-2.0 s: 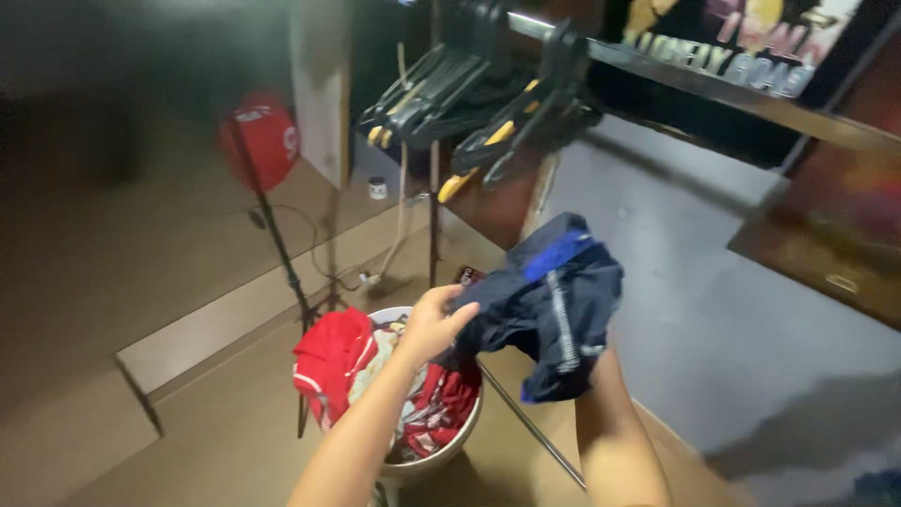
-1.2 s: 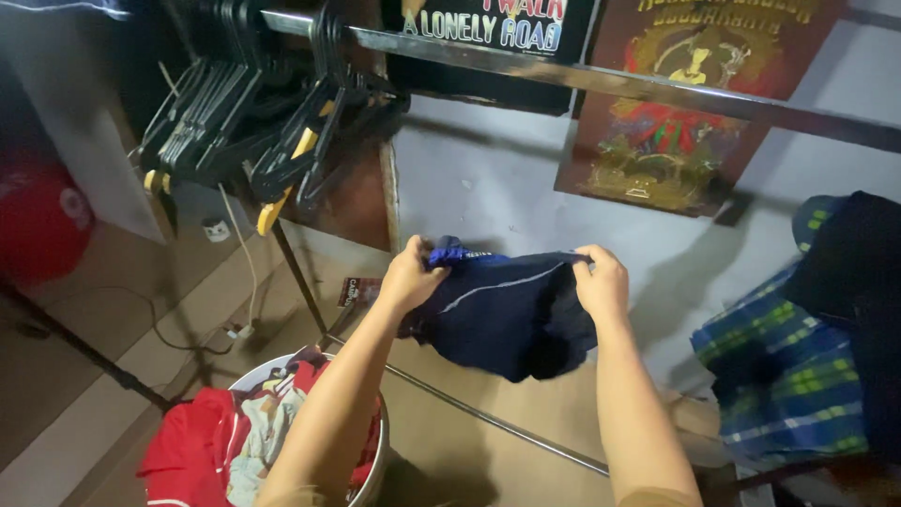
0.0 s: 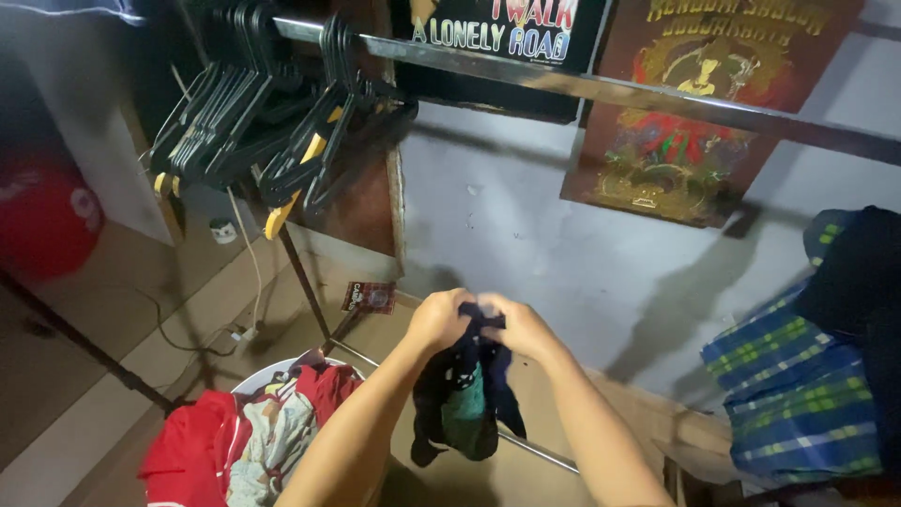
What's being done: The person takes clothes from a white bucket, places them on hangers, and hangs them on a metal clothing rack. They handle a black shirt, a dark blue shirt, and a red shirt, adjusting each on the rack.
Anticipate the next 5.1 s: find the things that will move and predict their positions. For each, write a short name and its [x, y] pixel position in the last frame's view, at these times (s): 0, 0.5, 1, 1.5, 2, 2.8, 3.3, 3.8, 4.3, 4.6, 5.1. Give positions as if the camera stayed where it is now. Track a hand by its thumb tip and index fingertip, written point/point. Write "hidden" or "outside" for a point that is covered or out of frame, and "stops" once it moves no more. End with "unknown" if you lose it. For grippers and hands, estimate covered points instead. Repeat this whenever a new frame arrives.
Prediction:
dark blue shirt with blue trim: [465, 387] [459, 337] [456, 378] [431, 338] [387, 368] [373, 377] [386, 377] [403, 376] [419, 359] [458, 355] [536, 379]
black plastic hanger: [358, 144] [358, 144] [358, 144] [358, 144] [359, 130] [370, 124] [456, 155] [503, 281] [544, 316] [554, 315] [571, 320]
left hand: [465, 315]/[471, 303] [404, 275]/[404, 271] [403, 339]/[402, 336] [407, 308]/[404, 314] [368, 311]/[367, 303] [353, 335]/[343, 315] [377, 350]/[374, 315] [398, 336]/[399, 295] [414, 319]/[413, 274] [470, 316]/[476, 281] [562, 314]/[549, 303]
right hand: [486, 335]/[487, 298] [529, 261]/[516, 246] [506, 292]/[489, 292] [434, 235]/[421, 232] [314, 169]/[329, 176] [329, 153]/[341, 165] [434, 199]/[438, 193] [511, 319]/[512, 309] [593, 325]/[596, 334] [594, 321]/[604, 328] [596, 318]/[611, 328]

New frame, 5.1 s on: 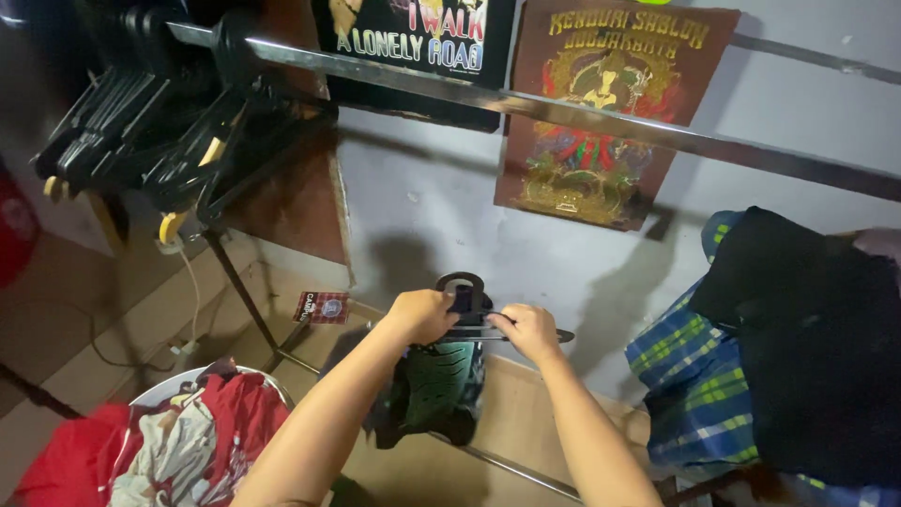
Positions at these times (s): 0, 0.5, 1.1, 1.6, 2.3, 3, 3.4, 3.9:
dark blue shirt with blue trim: [429, 380] [435, 356] [402, 333] [420, 349] [447, 332] [440, 325] [439, 327] [443, 320]
black plastic hanger: [472, 321] [472, 300] [462, 278] [456, 286] [456, 280] [457, 277] [453, 274] [453, 260]
left hand: [455, 314]/[447, 304] [475, 294]/[448, 283] [449, 265]/[438, 258] [456, 266]/[441, 261] [445, 264]/[432, 256] [448, 269]/[436, 251] [442, 264]/[432, 248] [440, 267]/[428, 257]
right hand: [488, 317]/[504, 327] [498, 296]/[499, 301] [470, 304]/[481, 297] [490, 300]/[490, 300] [540, 283]/[536, 284] [514, 302]/[524, 288] [538, 291]/[539, 297] [531, 287]/[530, 292]

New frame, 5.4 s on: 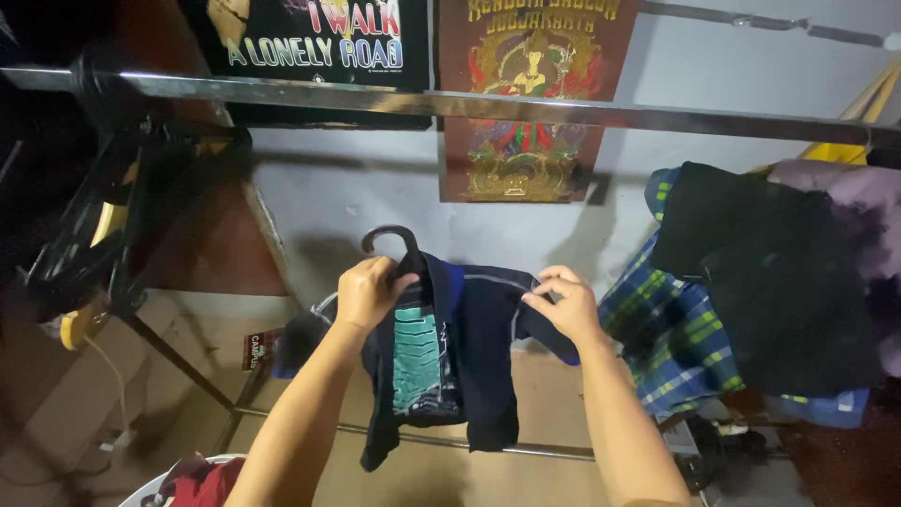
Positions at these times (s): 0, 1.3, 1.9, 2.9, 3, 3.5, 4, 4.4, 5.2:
dark blue shirt with blue trim: [448, 345] [475, 357] [476, 353] [493, 354] [498, 355] [496, 354] [521, 351] [556, 327] [580, 266]
black plastic hanger: [411, 268] [508, 280] [517, 281] [546, 278] [551, 276] [559, 280] [579, 279] [618, 258] [674, 168]
left hand: [417, 278]/[391, 276] [427, 284]/[419, 275] [440, 292]/[436, 279] [407, 315]/[407, 298] [405, 317]/[402, 300] [406, 280]/[411, 266] [523, 284]/[523, 278] [558, 261]/[560, 254] [598, 164]/[601, 155]
right hand: [526, 293]/[531, 286] [507, 274]/[506, 277] [522, 277]/[521, 278] [554, 272]/[549, 272] [562, 270]/[557, 269] [572, 277]/[569, 272] [571, 291]/[581, 280] [652, 268]/[662, 252] [670, 198]/[682, 185]

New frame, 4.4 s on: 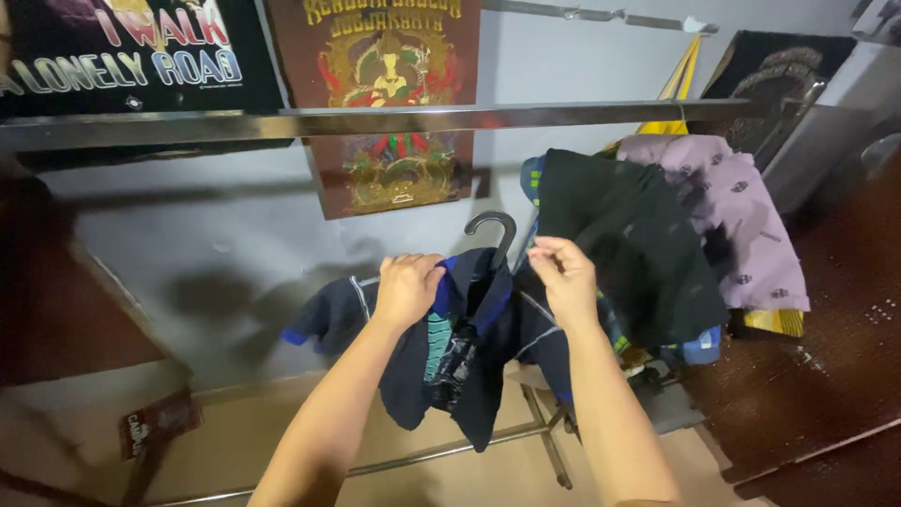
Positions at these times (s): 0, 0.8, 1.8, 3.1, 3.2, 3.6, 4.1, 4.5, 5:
dark blue shirt with blue trim: [453, 338] [462, 274] [471, 247] [475, 246] [476, 245] [476, 250] [466, 252] stops
black plastic hanger: [493, 261] [520, 164] [484, 125] stops
left hand: [443, 270]/[443, 262] [460, 167]/[461, 157] [514, 180]/[498, 175] [454, 214]/[442, 200] [452, 214]/[445, 206] [458, 227]/[464, 228] [464, 227]/[459, 233] [463, 230]/[459, 230] [462, 226]/[464, 223]
right hand: [529, 259]/[535, 242] [529, 193]/[536, 179] [521, 179]/[525, 167] [474, 231]/[495, 230] [482, 227]/[503, 229] [494, 233]/[498, 234] [477, 221]/[477, 222] stops

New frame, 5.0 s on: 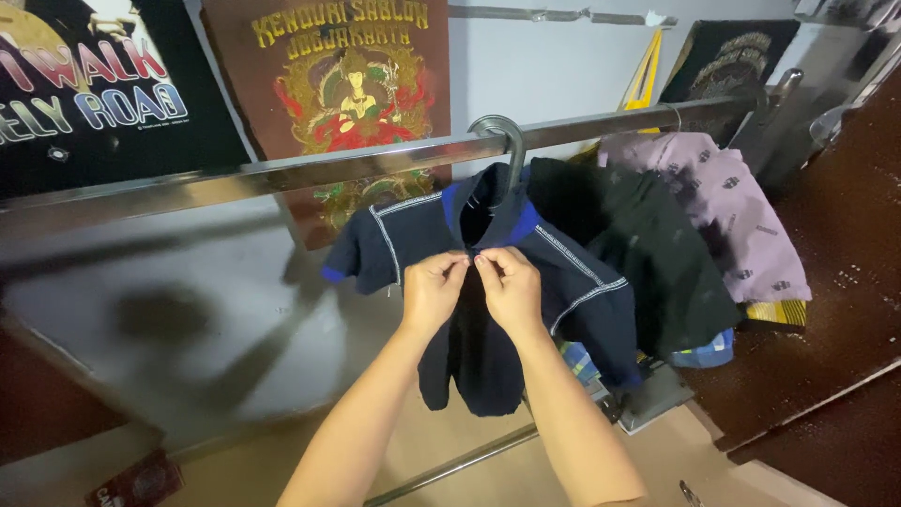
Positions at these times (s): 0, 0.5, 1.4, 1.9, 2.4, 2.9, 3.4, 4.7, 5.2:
dark blue shirt with blue trim: [474, 284] [476, 295] [477, 289] [479, 290] [487, 293] [473, 287] [483, 286] [503, 284] [489, 276]
left hand: [466, 262]/[468, 259] [467, 263]/[467, 269] [477, 261]/[473, 262] [465, 240]/[456, 233] [485, 177]/[472, 179] [490, 172]/[478, 176] [521, 199]/[503, 197] [470, 256]/[454, 252] [555, 326]/[548, 337]
right hand: [479, 260]/[479, 259] [476, 262]/[484, 263] [489, 255]/[489, 256] [486, 258]/[494, 258] [521, 184]/[522, 180] [513, 212]/[515, 192] [527, 204]/[524, 202] [597, 298]/[616, 272] [592, 312]/[598, 279]

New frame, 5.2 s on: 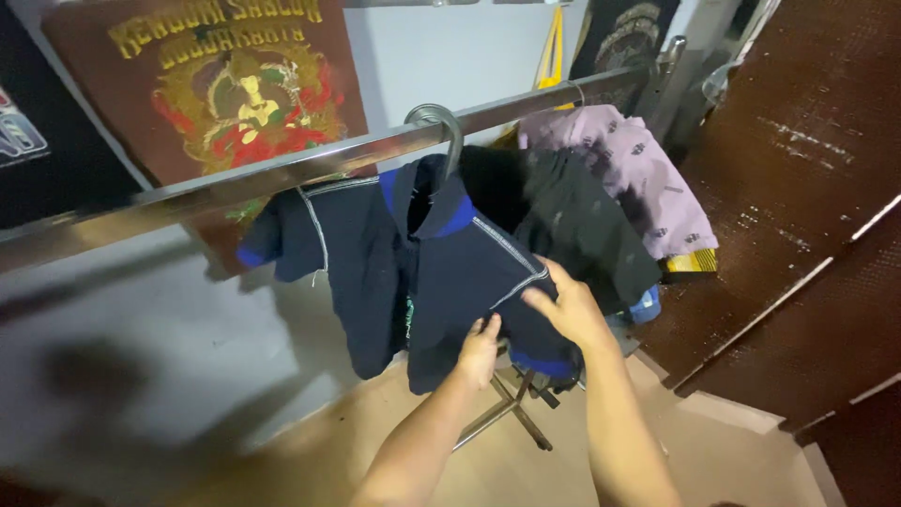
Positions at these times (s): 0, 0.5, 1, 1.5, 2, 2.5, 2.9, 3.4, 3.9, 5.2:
dark blue shirt with blue trim: [429, 270] [435, 280] [448, 284] [465, 293] [456, 288] [447, 272] [453, 268] [452, 273] [457, 271] [471, 265]
black plastic hanger: [450, 169] [450, 169] [450, 169] [450, 169] [450, 169] [450, 169] [450, 169] [472, 160] [481, 160] [491, 160]
left hand: [502, 309]/[498, 319] [500, 323]/[493, 326] [507, 339]/[507, 345] [530, 350]/[529, 353] [527, 342]/[533, 345] [509, 332]/[509, 342] [469, 319]/[463, 322] [380, 201]/[366, 179] [378, 212]/[360, 205] [323, 298]/[319, 304]
right hand: [532, 290]/[533, 257] [550, 315]/[560, 313] [574, 335]/[582, 334] [575, 354]/[589, 346] [589, 340]/[596, 341] [589, 327]/[597, 340] [594, 300]/[610, 291] [532, 250]/[546, 221] [540, 233]/[545, 216] [382, 296]/[389, 298]

